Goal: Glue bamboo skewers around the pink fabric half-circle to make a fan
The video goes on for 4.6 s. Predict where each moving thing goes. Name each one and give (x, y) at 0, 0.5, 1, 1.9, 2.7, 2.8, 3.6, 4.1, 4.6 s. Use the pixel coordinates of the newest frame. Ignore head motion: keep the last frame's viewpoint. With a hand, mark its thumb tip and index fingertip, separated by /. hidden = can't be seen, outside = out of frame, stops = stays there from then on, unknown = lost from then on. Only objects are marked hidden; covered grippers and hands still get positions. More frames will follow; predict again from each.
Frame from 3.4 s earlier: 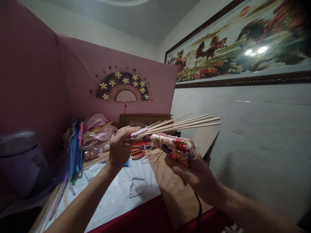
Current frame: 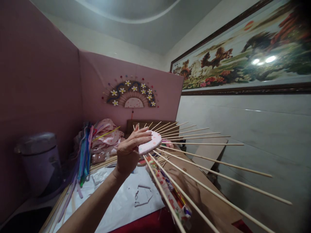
floral patterned hot glue gun: hidden hidden hidden (165, 174) (170, 179) (170, 177) (174, 176) (175, 177) (196, 190)
left hand: (143, 140)/(154, 141) (145, 140)/(152, 141) (150, 145)/(153, 139) (147, 144)/(152, 139) (143, 144)/(152, 139) (145, 144)/(152, 140) stops

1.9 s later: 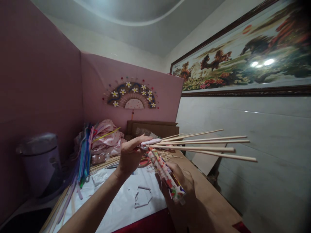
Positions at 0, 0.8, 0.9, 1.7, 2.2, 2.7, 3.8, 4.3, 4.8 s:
pink half-circle fan with bamboo skewer ribs: (151, 142) (151, 142) (151, 142) (152, 143) (152, 143) (150, 140) (144, 136) (143, 138) (146, 142)
floral patterned hot glue gun: (166, 175) (170, 180) (170, 178) (174, 177) (175, 177) (196, 191) (177, 177) (186, 178) (186, 178)
left hand: (148, 145)/(153, 140) (144, 145)/(152, 140) (145, 145)/(153, 141) (147, 146)/(153, 142) (147, 145)/(153, 142) (146, 144)/(150, 138) (148, 140)/(145, 135) (147, 140)/(143, 135) (150, 145)/(147, 138)
right hand: (163, 182)/(160, 166) (166, 189)/(160, 175) (166, 186)/(160, 176) (170, 183)/(164, 179) (171, 183)/(166, 179) (178, 183)/(178, 171) (181, 181)/(180, 172) (160, 154)/(164, 150) (149, 154)/(152, 141)

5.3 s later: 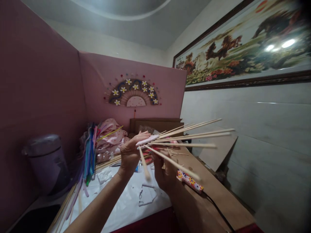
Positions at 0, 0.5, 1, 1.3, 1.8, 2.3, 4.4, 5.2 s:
pink half-circle fan with bamboo skewer ribs: (148, 140) (153, 145) (152, 145) (152, 145) (150, 145) (151, 145) (147, 143) (149, 144)
left hand: (150, 145)/(150, 138) (154, 149)/(154, 143) (155, 148)/(154, 143) (154, 149)/(153, 143) (152, 149)/(152, 144) (153, 151)/(152, 144) (146, 145)/(147, 142) (150, 148)/(149, 142)
right hand: (155, 157)/(152, 153) (156, 156)/(154, 150) (156, 157)/(155, 150) (156, 156)/(155, 150) (158, 168)/(159, 159) unknown

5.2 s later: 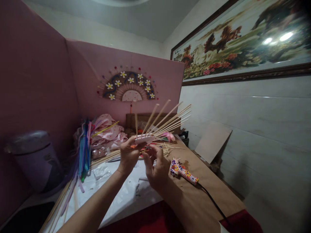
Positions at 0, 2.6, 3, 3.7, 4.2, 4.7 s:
left hand: (146, 143)/(145, 137) (140, 134)/(143, 130) stops
right hand: (145, 154)/(149, 145) (146, 152)/(147, 147) (155, 156)/(155, 156) unknown

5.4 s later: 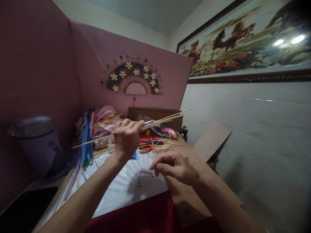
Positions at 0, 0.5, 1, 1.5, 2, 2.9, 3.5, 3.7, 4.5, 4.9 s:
pink half-circle fan with bamboo skewer ribs: (146, 125) (146, 123) (148, 124) (149, 125) (150, 125) stops
single bamboo skewer: (171, 130) (174, 117) (186, 114) (176, 117) (175, 117) (174, 118) (178, 117) (180, 116) (182, 115) (176, 117)
left hand: (142, 126)/(145, 123) (143, 125)/(144, 122) (144, 126)/(146, 122) (146, 126)/(148, 123) (147, 127)/(149, 124) stops
right hand: (156, 166)/(150, 169) (188, 137)/(182, 125) (183, 113)/(180, 114) (172, 116)/(171, 117) (170, 116)/(169, 118) (170, 115)/(170, 118) (173, 113)/(174, 117) (175, 112)/(176, 117) (179, 112)/(178, 116) (172, 115)/(172, 118)

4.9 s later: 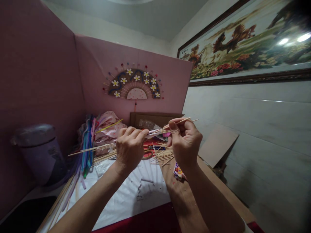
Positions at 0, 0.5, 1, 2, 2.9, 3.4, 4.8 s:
single bamboo skewer: (175, 124) (174, 124) (182, 122) (182, 122) (174, 125) (190, 119) (179, 166)
right hand: (170, 122)/(171, 125) (170, 122)/(170, 125) (177, 119)/(178, 122) (179, 118)/(179, 122) (170, 122)/(171, 125) (192, 115)/(190, 118) (173, 164)/(175, 165)

